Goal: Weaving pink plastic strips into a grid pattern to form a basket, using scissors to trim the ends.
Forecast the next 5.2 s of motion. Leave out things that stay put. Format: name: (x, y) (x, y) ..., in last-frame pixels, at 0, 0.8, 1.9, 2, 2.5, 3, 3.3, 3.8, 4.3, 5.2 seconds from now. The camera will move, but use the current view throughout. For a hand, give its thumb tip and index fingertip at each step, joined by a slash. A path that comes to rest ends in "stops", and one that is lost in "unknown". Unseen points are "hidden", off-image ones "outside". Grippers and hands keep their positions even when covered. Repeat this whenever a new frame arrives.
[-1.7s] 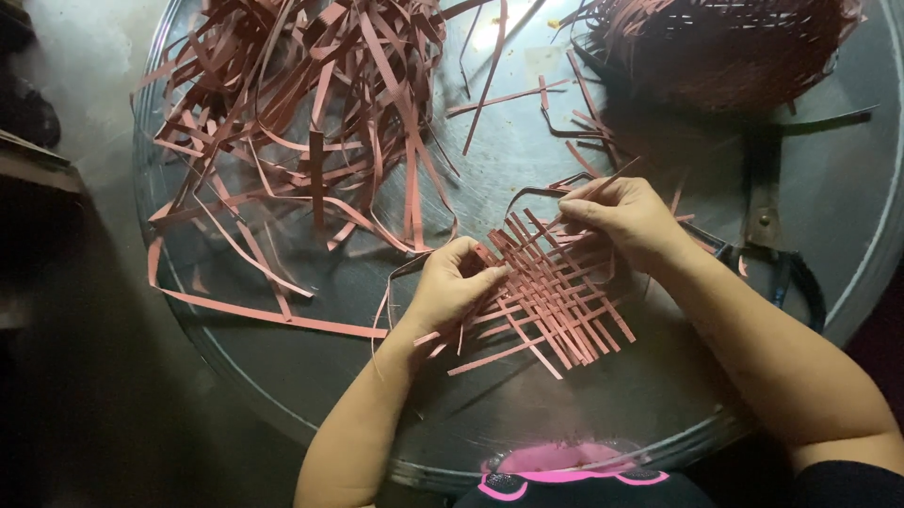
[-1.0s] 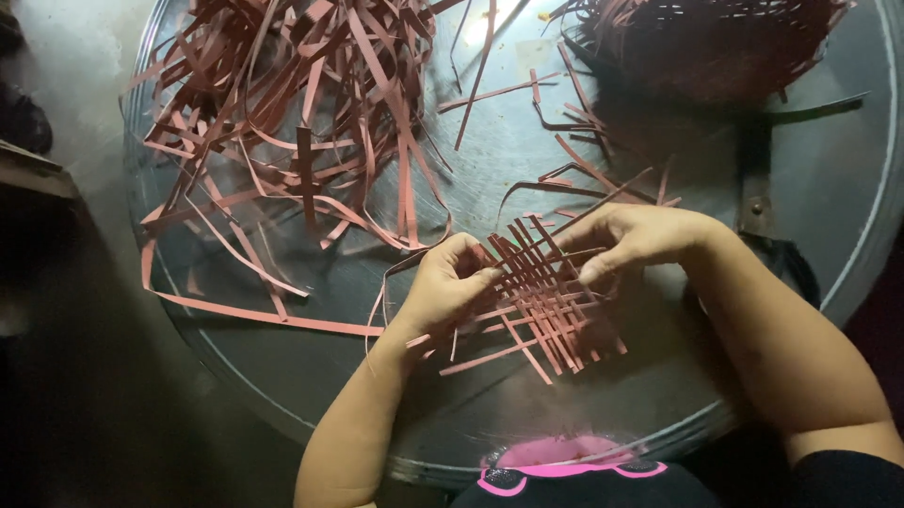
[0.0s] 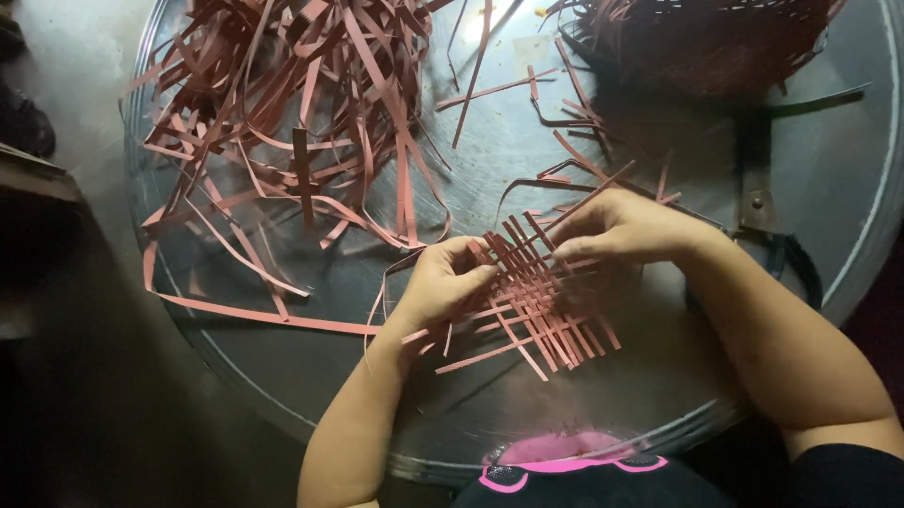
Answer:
woven pink strip lattice: (535, 296) (524, 306) (529, 308) (530, 308) (530, 307) (534, 311) (532, 314) (528, 312) (528, 315) (534, 327)
left hand: (500, 278)/(502, 259) (496, 283)/(501, 261) (504, 286)/(501, 268) (507, 288)/(508, 270) (508, 273)/(516, 267) (505, 276)/(503, 282) (501, 277)/(503, 281) (506, 277)/(504, 283) (510, 278)/(507, 277) (502, 286)/(515, 274)
right hand: (559, 251)/(546, 243) (545, 269)/(549, 270) (548, 266)/(543, 264) (546, 269)/(542, 267) (542, 264)/(553, 266) (545, 258)/(554, 259) (540, 262)/(551, 262) (529, 266)/(527, 258) (534, 261)/(526, 250) (538, 264)/(538, 259)

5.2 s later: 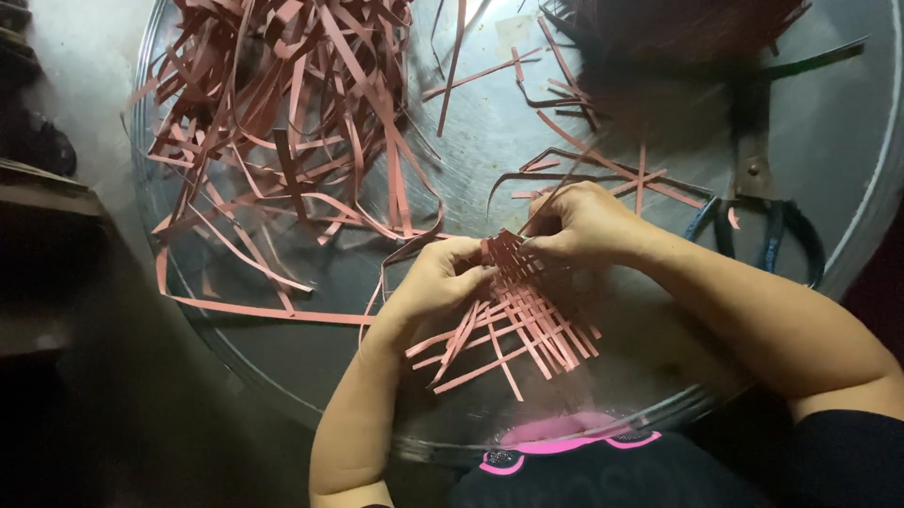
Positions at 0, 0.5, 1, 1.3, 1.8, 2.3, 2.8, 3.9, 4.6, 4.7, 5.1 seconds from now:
woven pink strip lattice: (525, 308) (521, 314) (520, 316) (514, 310) (516, 303) (517, 301) (510, 292) (465, 218) (480, 219) (482, 218) (484, 225)
left hand: (493, 269)/(505, 257) (499, 266)/(509, 256) (504, 262)/(512, 258) (491, 258)/(499, 253) (500, 253)/(508, 241) (496, 252)/(501, 239) (486, 244)/(492, 233) (406, 210)/(415, 216) (427, 220)/(425, 213) (428, 222)/(427, 214) (435, 224)/(432, 216)
right hand: (526, 245)/(527, 240) (527, 256)/(526, 250) (526, 259)/(523, 252) (519, 245)/(506, 203) (518, 224)/(520, 228) (525, 233)/(527, 235) (531, 230)/(527, 194) (520, 247)/(512, 207) (511, 218)/(517, 212) stops

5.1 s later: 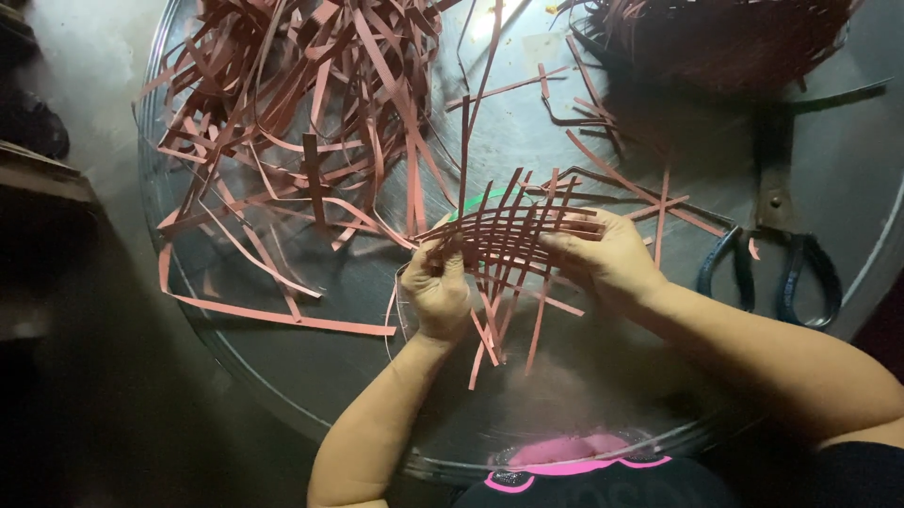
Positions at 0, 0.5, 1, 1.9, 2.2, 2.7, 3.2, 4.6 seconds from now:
woven pink strip lattice: (510, 243) (519, 250) (555, 289) (564, 342) (557, 344) (546, 324) (544, 298) (542, 306)
left hand: (459, 238)/(457, 230) (471, 237)/(469, 232) (516, 257)/(514, 271) (531, 286)/(541, 288) (540, 288)/(548, 291) (533, 284)/(531, 244) (508, 275)/(522, 254) (505, 277)/(518, 268)
right hand: (535, 239)/(541, 227) (562, 228)/(565, 209) (587, 248)/(602, 219) (602, 309)/(565, 271) (611, 298)/(563, 269) (561, 283)/(542, 275) (564, 262)/(550, 253) (578, 286)/(579, 268)

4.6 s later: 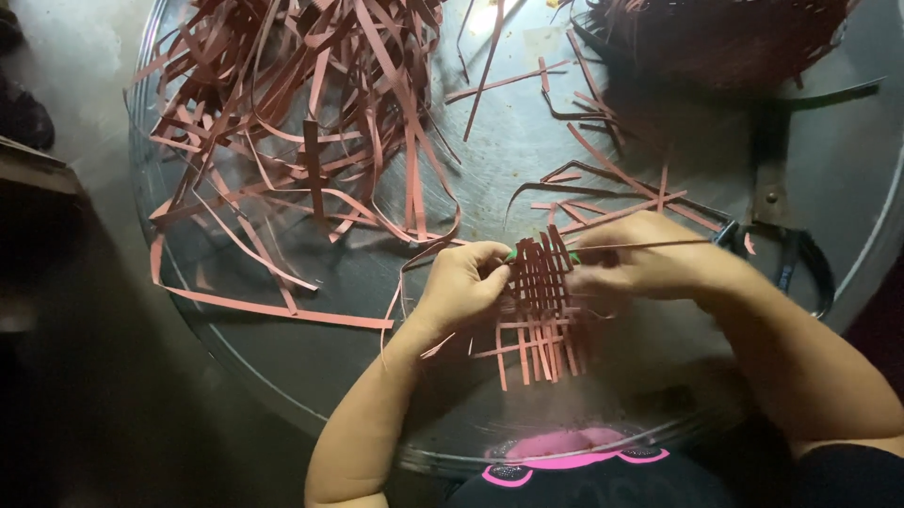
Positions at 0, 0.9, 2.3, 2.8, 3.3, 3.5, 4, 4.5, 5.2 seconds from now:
woven pink strip lattice: (541, 299) (527, 291) (531, 294) (535, 290) (398, 323) (406, 335) (532, 286) (544, 301) (547, 281)
left hand: (504, 271)/(517, 262) (505, 266)/(518, 245) (512, 261)/(525, 250) (502, 255)/(513, 249) (351, 304)/(355, 296) (349, 304)/(353, 295) (497, 246)/(514, 236) (523, 256)/(539, 253) (513, 240)/(525, 234)
right hand: (577, 280)/(578, 262) (518, 331)/(508, 277) (515, 325)/(508, 273) (513, 309)/(508, 280) (393, 247)/(394, 225) (389, 312)/(368, 296) (635, 220)/(637, 219) (576, 262)/(571, 228) (580, 213)/(550, 222)

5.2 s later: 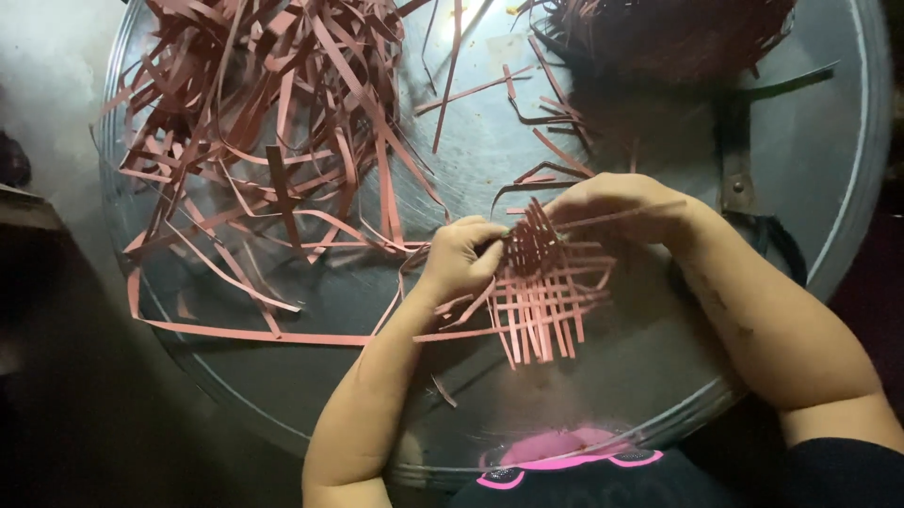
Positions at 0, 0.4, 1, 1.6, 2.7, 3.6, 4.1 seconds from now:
woven pink strip lattice: (538, 282) (536, 274) (539, 279) (535, 280) (526, 247) (536, 248) (511, 286)
left hand: (502, 243)/(513, 237) (495, 237)/(506, 229) (501, 239)/(513, 229) (499, 238)/(511, 229) (484, 215)/(491, 206) (473, 228)/(480, 201) (498, 245)/(511, 244)
right hand: (565, 213)/(537, 224) (557, 232)/(535, 218) (552, 234)/(549, 238) (546, 230)/(533, 209) (554, 217)/(547, 196) (573, 217)/(564, 211) (538, 243)/(536, 248)

